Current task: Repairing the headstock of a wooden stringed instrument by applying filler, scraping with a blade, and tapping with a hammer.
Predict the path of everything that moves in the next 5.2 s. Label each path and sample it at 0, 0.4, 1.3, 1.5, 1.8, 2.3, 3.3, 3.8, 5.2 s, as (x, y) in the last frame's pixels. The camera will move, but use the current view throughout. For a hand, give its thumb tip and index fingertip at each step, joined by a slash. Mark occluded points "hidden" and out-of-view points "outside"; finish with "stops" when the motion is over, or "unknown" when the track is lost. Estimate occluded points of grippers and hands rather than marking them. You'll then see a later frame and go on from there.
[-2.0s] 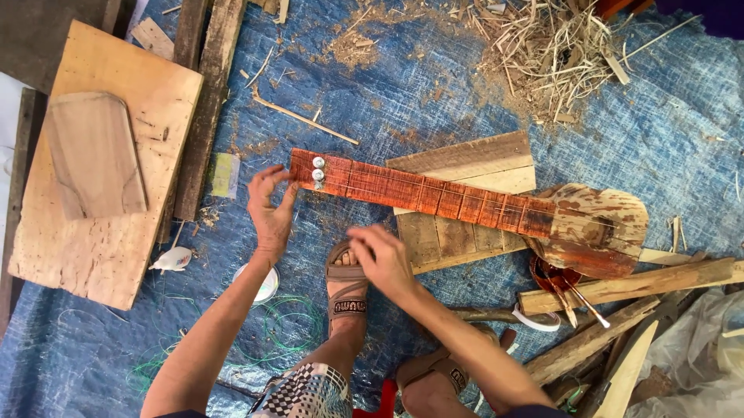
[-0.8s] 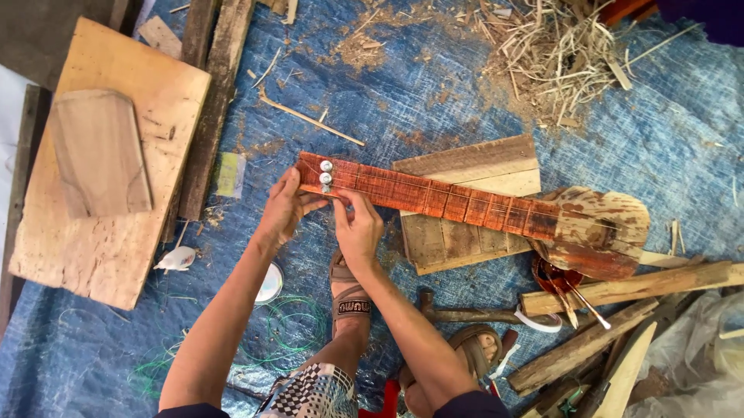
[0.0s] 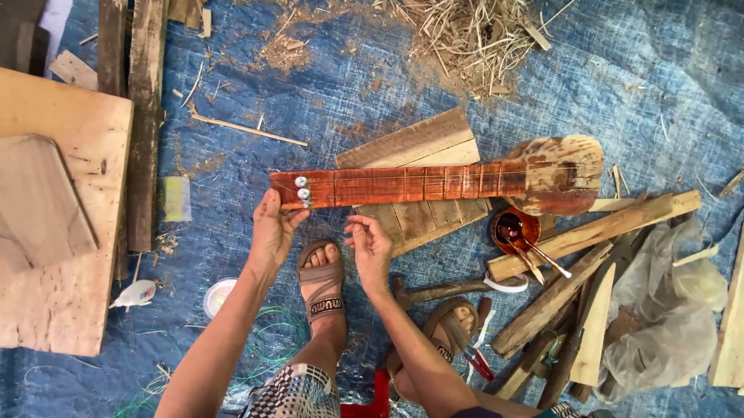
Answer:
left hand: (271, 189)/(283, 191) (280, 186)/(293, 190) (284, 191)/(297, 196) (284, 191)/(298, 196) (285, 191)/(294, 186) (284, 191)/(267, 177) (310, 206)/(312, 211) stops
right hand: (357, 222)/(350, 218) (342, 213)/(340, 207) (319, 209)/(319, 209) (320, 209)/(318, 209) (321, 207)/(318, 210) (322, 205)/(319, 209) (321, 204)/(317, 208) (328, 208)/(324, 211) (530, 204)/(518, 201)

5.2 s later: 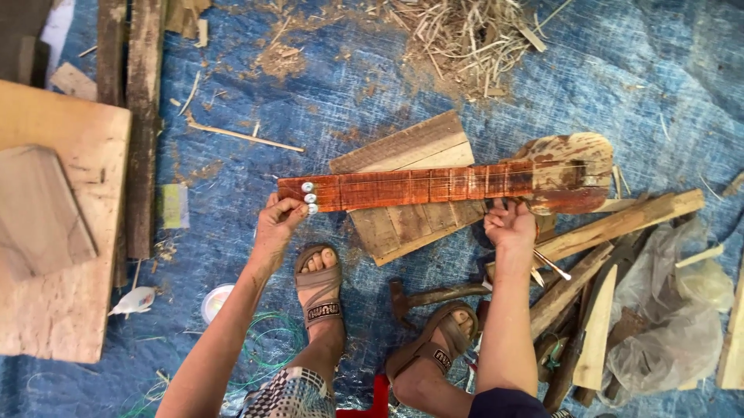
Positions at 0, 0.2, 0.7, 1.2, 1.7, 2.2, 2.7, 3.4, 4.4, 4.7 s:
wooden stringed instrument: (463, 183) (461, 184) (499, 175) (504, 162) (504, 160) (506, 166) stops
left hand: (312, 209)/(311, 214) (310, 210)/(308, 213) (337, 197)/(337, 199) (354, 190)/(354, 193) (355, 190)/(355, 193) (351, 186)/(350, 189) (350, 188)/(349, 179) (354, 180)/(353, 180) stops
right hand: (527, 204)/(514, 201) (524, 205)/(517, 202) (558, 194)/(554, 199) (565, 177)/(560, 181) (392, 184)/(394, 180) (359, 181)/(363, 177) stops

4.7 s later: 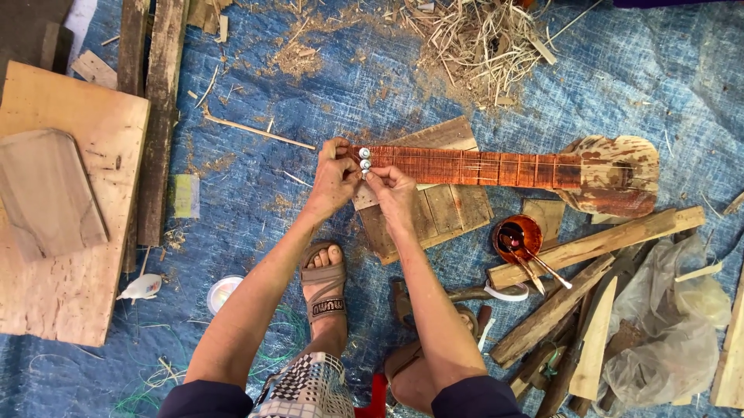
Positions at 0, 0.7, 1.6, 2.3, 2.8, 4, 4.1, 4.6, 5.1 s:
claw hammer with wooden handle: (460, 294) (460, 294) (448, 308) (426, 257) (414, 242) (418, 234) (419, 233) (420, 240) (417, 305)
right hand: (368, 174)/(370, 169) (375, 178)/(378, 167) (431, 317)/(428, 304) (406, 221)/(402, 193) (378, 204)/(380, 178) (381, 207)/(390, 191) (379, 202)/(389, 182) (382, 206)/(379, 180) (385, 291)/(388, 266)

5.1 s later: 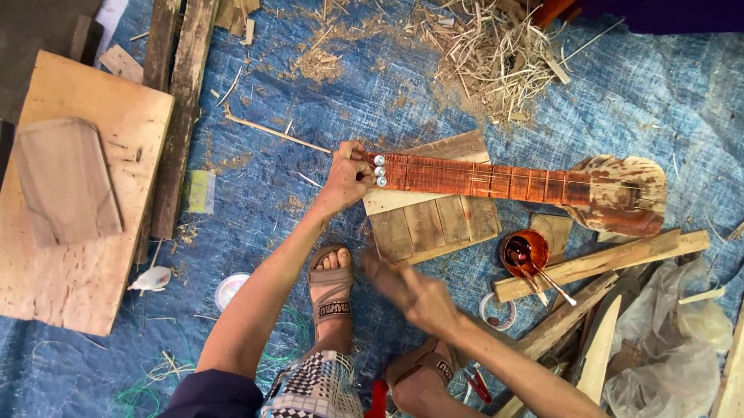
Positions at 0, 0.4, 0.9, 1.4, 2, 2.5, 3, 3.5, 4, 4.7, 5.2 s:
right hand: (393, 290)/(396, 266) (389, 303)/(392, 291) (384, 305)/(389, 294) (375, 299)/(385, 288) (387, 189)/(388, 181) (380, 183)/(380, 176) (376, 183)/(377, 179) (375, 184)/(377, 178) (403, 192)/(404, 179) (381, 182)/(387, 177) (381, 182)/(385, 177)

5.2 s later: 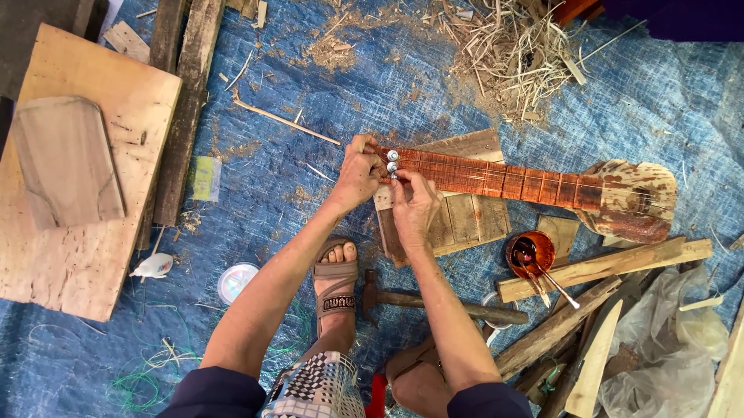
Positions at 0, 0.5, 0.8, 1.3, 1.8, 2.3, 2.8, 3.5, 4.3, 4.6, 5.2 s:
claw hammer with wooden handle: (423, 301) (423, 301) (423, 301) (423, 301) (423, 301) (431, 304) (443, 328) (435, 251) (422, 317) stops
right hand: (392, 181)/(396, 176) (387, 179)/(389, 176) (387, 181)/(389, 177) (402, 185)/(392, 174) (409, 240)/(401, 230) (439, 309)/(438, 297) (444, 343)/(452, 331) (425, 258)/(427, 263) (413, 236)/(415, 233) (391, 183)/(391, 171) (393, 178)/(392, 172)

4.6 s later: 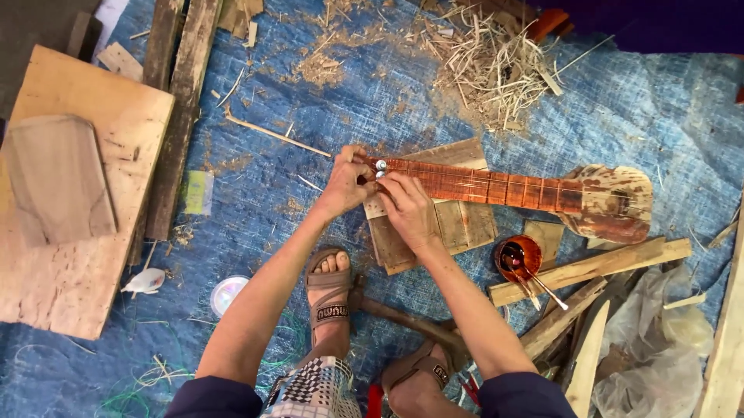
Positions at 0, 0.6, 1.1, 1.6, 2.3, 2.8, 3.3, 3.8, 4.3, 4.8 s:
claw hammer with wooden handle: (413, 322) (413, 322) (413, 322) (413, 322) (413, 322) (413, 322) (420, 323) (441, 311) (424, 252) (424, 251)
right hand: (379, 193)/(378, 181) (381, 188)/(379, 182) (380, 188)/(380, 182) (379, 188)/(380, 182) (381, 189)/(380, 183) (399, 193)/(398, 177) (398, 327)/(387, 299) (425, 321)/(408, 296) (400, 221)/(407, 211) (398, 224)/(407, 207)

